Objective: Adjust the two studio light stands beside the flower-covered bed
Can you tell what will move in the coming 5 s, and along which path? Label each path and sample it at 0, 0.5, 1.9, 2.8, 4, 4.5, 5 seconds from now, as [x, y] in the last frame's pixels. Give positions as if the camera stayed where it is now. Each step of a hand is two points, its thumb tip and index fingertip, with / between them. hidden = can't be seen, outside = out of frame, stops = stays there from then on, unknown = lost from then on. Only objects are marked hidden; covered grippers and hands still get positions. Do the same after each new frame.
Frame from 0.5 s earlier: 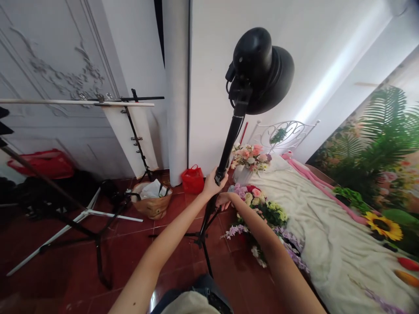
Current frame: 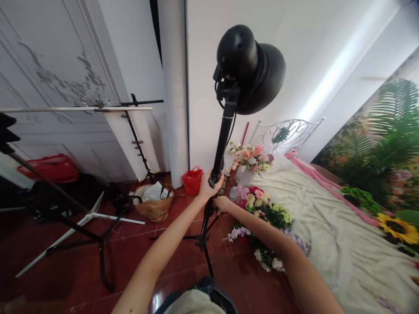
black studio lamp on tripod stand: [227, 120] [224, 120] [227, 120] [225, 130] [220, 163] stops
left hand: [223, 176]/[222, 174] [223, 176]/[223, 174] [222, 177]/[222, 176] [221, 179]/[221, 178] [216, 195]/[215, 194] stops

